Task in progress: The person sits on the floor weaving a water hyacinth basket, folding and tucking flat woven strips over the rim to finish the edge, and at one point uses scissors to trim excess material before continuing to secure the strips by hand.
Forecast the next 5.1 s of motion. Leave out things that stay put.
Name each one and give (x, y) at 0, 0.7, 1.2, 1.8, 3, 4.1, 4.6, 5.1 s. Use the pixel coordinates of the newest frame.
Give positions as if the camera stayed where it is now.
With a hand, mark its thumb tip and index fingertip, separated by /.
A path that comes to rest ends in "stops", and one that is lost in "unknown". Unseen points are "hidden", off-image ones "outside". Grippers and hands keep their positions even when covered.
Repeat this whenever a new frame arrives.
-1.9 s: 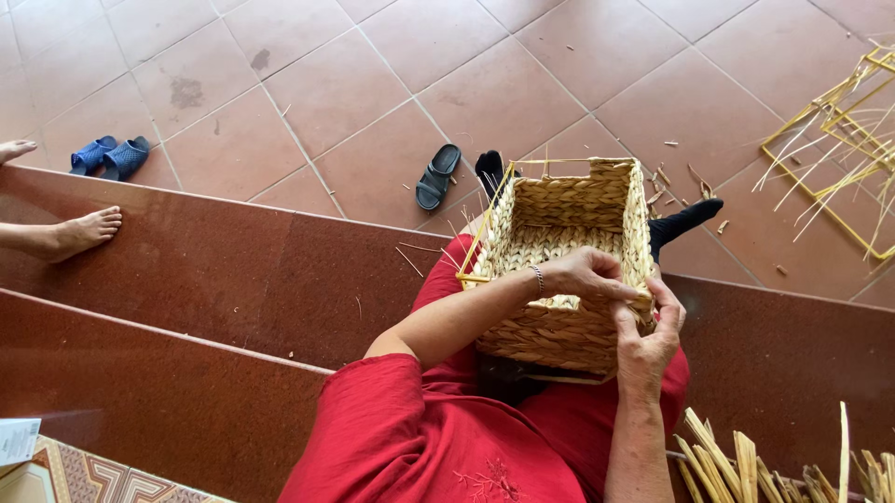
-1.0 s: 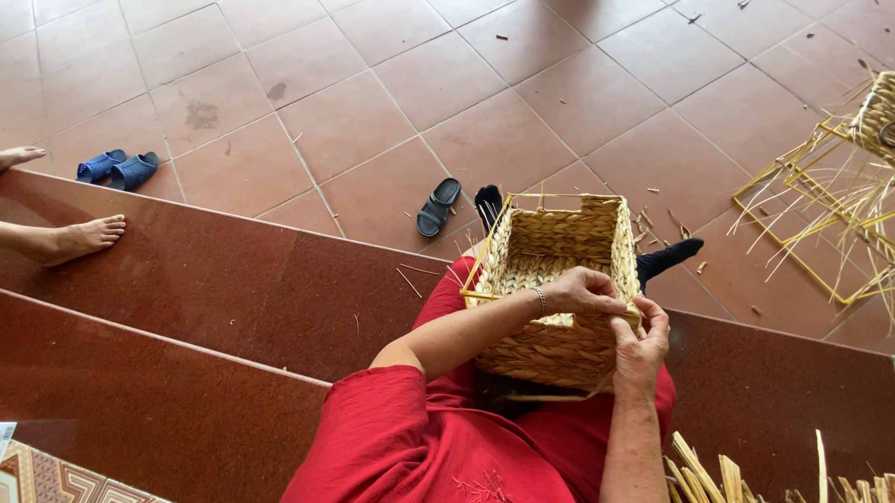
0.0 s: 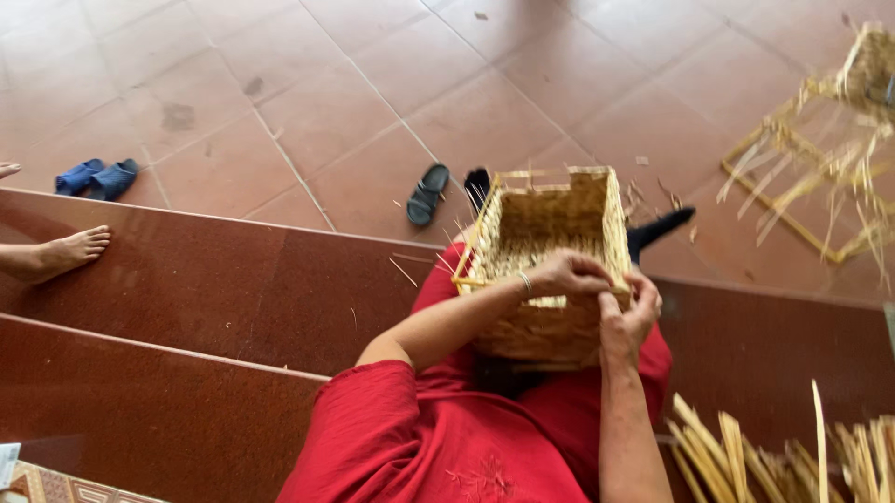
woven water hyacinth basket: (543, 265) (570, 272) (571, 278) (569, 273) (578, 276) (600, 276) (654, 290) (614, 298)
left hand: (613, 288)/(618, 279) (607, 300)/(614, 289) (617, 294)/(613, 299) (626, 287)/(617, 291) (614, 294)/(624, 304) (615, 307)/(624, 303) (608, 323)/(618, 322) (575, 299)/(574, 299)
right hand: (605, 287)/(630, 267) (617, 324)/(641, 327) (633, 312)/(645, 308) (628, 310)/(648, 303) (624, 311)/(641, 314) (626, 313)/(629, 326) (630, 337)/(625, 355) (649, 400)/(636, 406)

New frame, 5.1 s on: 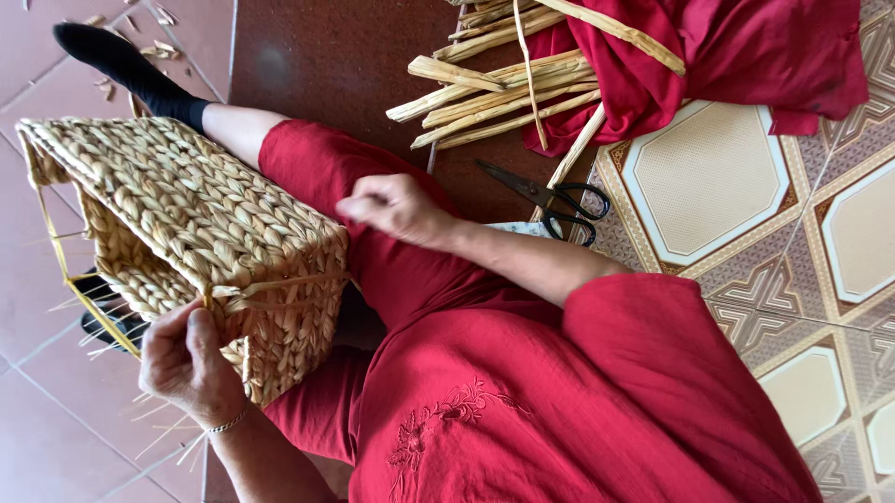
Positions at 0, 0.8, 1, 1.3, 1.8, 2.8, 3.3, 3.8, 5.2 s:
woven water hyacinth basket: (196, 245) (217, 255) (221, 257) (216, 254) (204, 257) (178, 285) (192, 263) (197, 262) (158, 288)
long dried water hyacinth strip: (594, 20) (585, 17) (567, 14) outside (331, 61) (248, 177) (340, 162) (257, 202) (292, 144)
left hand: (196, 312)/(198, 311) (210, 308)/(202, 310) (214, 302)/(207, 309) (208, 285)/(200, 292) (214, 273)/(183, 256) (202, 254)/(189, 235) (224, 239)/(228, 226) (230, 232)/(232, 225) (201, 257)/(163, 236)
right hand: (347, 210)/(357, 221) (605, 50)/(616, 33) (593, 17)/(600, 16) (566, 30)/(572, 8) (471, 83)/(465, 89) (234, 183)/(235, 184) (246, 196)/(243, 192) (243, 206)/(250, 198) (254, 188)/(255, 172)

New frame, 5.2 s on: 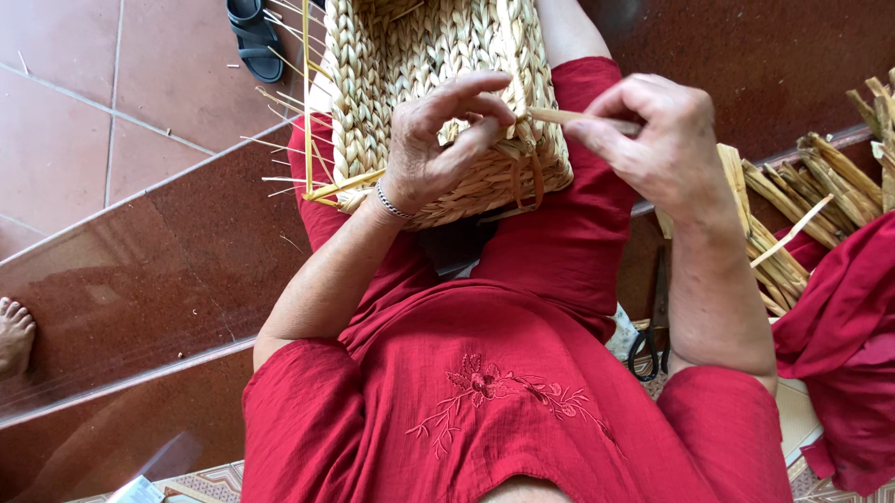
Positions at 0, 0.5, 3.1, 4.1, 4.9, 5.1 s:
woven water hyacinth basket: (441, 101) (433, 91) (439, 83) (429, 82) stops
long dried water hyacinth strip: (622, 129) (585, 197) (457, 24) outside outside outside
left hand: (490, 120)/(503, 81) (527, 113)/(511, 116) outside (528, 68)/(529, 49) (521, 72)/(531, 32) (526, 69)/(506, 11)
right hand: (574, 125)/(587, 116) (556, 182)/(562, 188) (542, 82)/(567, 79) (538, 91)/(562, 93) (528, 94)/(545, 94) (543, 110)/(558, 114)

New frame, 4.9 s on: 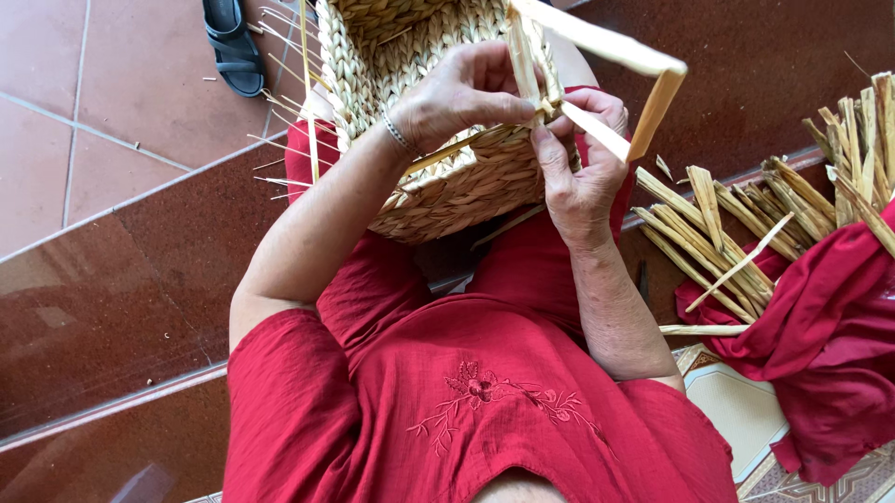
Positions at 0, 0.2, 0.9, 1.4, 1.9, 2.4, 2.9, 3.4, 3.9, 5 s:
woven water hyacinth basket: (441, 112) (444, 110) (450, 115) (454, 123) (458, 122) (457, 124) (457, 129) (465, 127) (466, 122) (444, 122)
long dried water hyacinth strip: (608, 45) (639, 50) (556, 212) (565, 232) (580, 208) (547, 203) (533, 216) (543, 215) (542, 240) hidden
left hand: (531, 111)/(538, 74) (534, 107)/(517, 56) (530, 112)/(541, 105) (513, 122)/(536, 115) (522, 119)/(549, 104) (530, 129)/(541, 110) (534, 133)/(542, 120) (549, 149)/(549, 131) (546, 158)/(530, 142) unknown
right hand: (536, 130)/(551, 130) (548, 144)/(561, 148) (583, 324)/(590, 322) (606, 356)/(613, 353) (585, 214)/(598, 187) (538, 205)/(549, 226) (525, 220)/(531, 238) (538, 221)/(541, 235) (556, 255)/(542, 260) (537, 129)/(549, 98)

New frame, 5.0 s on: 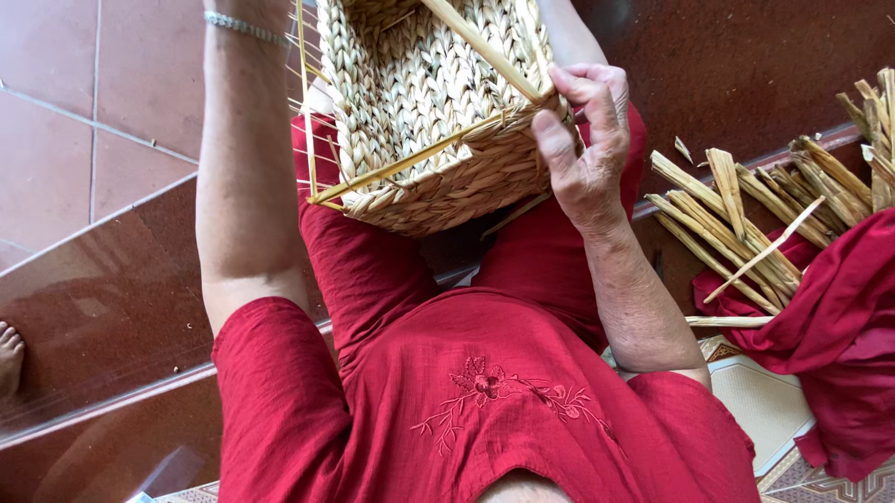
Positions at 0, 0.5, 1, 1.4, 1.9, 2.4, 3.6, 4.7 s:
long dried water hyacinth strip: hidden hidden hidden (554, 82) (564, 84) (562, 82) (583, 197) (562, 196)
right hand: (541, 112)/(553, 77) (543, 119)/(561, 81) (536, 123)/(551, 120) (534, 116)/(557, 89) (532, 115)/(551, 90) (529, 112)/(554, 87) (649, 283)/(651, 288) (553, 208)/(570, 224)

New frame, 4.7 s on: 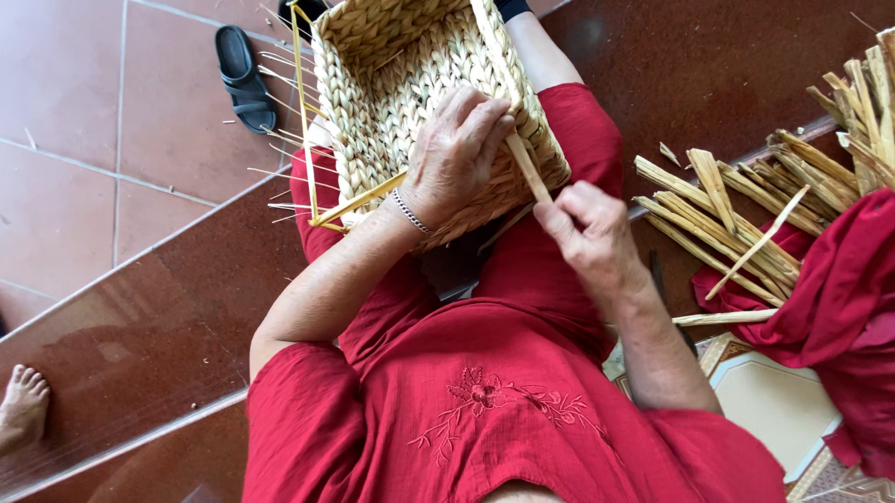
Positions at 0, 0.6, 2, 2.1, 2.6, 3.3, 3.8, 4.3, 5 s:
woven water hyacinth basket: (431, 119) (428, 122) (439, 130) (434, 129) (433, 131) (440, 134) (445, 133) (448, 128) (443, 124)
long dried water hyacinth strip: (543, 196) (561, 204) (435, 238) (407, 200) (423, 127) (401, 148) (437, 196) (449, 201) (443, 199)
left hand: (509, 122)/(502, 107) (498, 108)/(497, 114) (490, 117)/(493, 117) (476, 108)/(490, 115) (447, 83)/(485, 118) (429, 106)/(463, 150) (488, 178)/(479, 163) (492, 174)/(481, 157) (475, 150)/(489, 143)
right hand: (534, 208)/(554, 223) (558, 212)/(567, 235) (484, 233)/(489, 224) (507, 174)/(530, 158) (529, 151)/(543, 143) (552, 134)/(554, 124) (609, 125)/(631, 103) (602, 127)/(575, 105) (529, 135)/(525, 126)

